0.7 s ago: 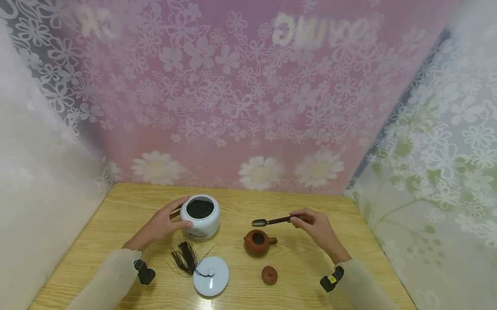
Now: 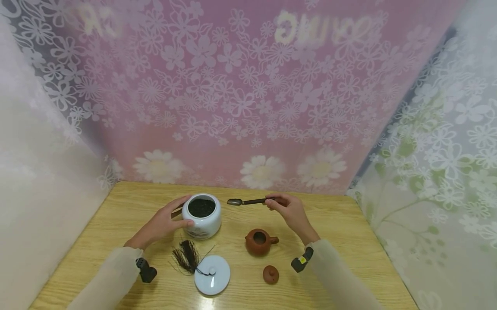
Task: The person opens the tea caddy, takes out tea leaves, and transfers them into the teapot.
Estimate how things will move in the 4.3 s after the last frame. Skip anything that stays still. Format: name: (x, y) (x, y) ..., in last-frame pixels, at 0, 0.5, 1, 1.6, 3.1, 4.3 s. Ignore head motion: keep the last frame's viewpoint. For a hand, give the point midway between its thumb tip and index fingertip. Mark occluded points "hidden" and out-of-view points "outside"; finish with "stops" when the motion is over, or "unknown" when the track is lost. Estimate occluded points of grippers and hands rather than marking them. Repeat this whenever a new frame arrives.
dark wooden tea scoop: (252, 201) (240, 195) (226, 196) (220, 199) (220, 202) (233, 198)
right hand: (271, 199) (257, 192) (240, 192) (224, 201) (231, 199) (252, 194)

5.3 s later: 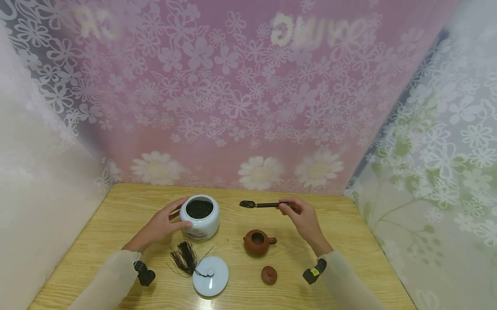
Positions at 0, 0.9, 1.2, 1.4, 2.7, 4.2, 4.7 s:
dark wooden tea scoop: (264, 205) (280, 231) (278, 234) (278, 233) (277, 230) (309, 215) (308, 220)
right hand: (285, 203) (298, 228) (296, 229) (292, 230) (296, 226) (327, 217) (324, 222)

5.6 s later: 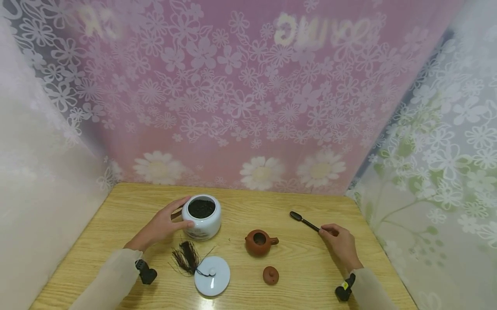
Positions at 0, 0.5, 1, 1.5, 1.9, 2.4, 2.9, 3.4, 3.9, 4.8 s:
small brown clay teapot lid: (270, 275) (270, 275) (270, 275) (270, 275) (270, 275) (270, 275) (270, 275) (269, 274) (268, 248) (259, 238)
left hand: (198, 209) (197, 208) (206, 195) (236, 194) (250, 204) (261, 220) (262, 236) stops
right hand: (324, 229) (322, 224) (307, 229) (289, 241) (281, 254) (276, 263) (274, 270) (273, 269) (272, 245) (264, 234)

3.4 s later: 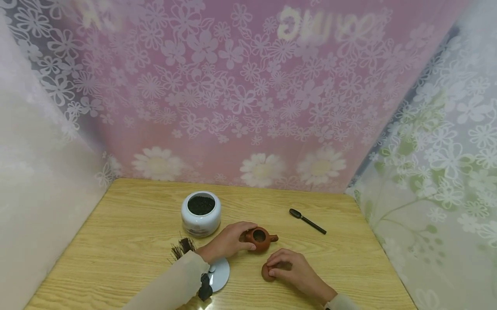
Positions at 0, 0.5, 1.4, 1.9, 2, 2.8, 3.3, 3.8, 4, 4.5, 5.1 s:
small brown clay teapot lid: (269, 271) (268, 245) (259, 235) stops
left hand: (262, 235) (262, 235) (262, 235) (262, 235) (262, 235) (258, 227) (245, 204) (221, 193) (214, 197) (204, 202) unknown
right hand: (273, 267) (272, 243) (264, 231) (263, 231) (263, 232) (265, 223) (253, 224) (234, 233) (225, 242) (214, 266) (214, 269)

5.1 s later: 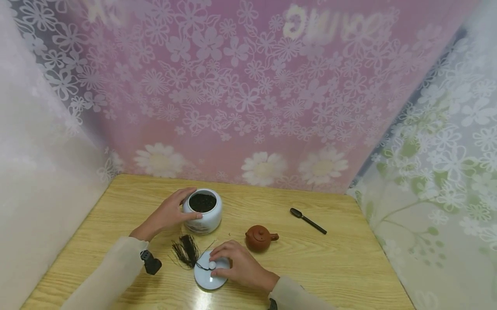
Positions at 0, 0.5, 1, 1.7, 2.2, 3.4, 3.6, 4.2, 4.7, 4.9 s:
white caddy lid with tassel: (211, 270) (211, 265) (201, 249) (192, 224) (197, 207) (201, 199) stops
right hand: (215, 267) (215, 262) (205, 250) (195, 224) (201, 205) (206, 195) stops

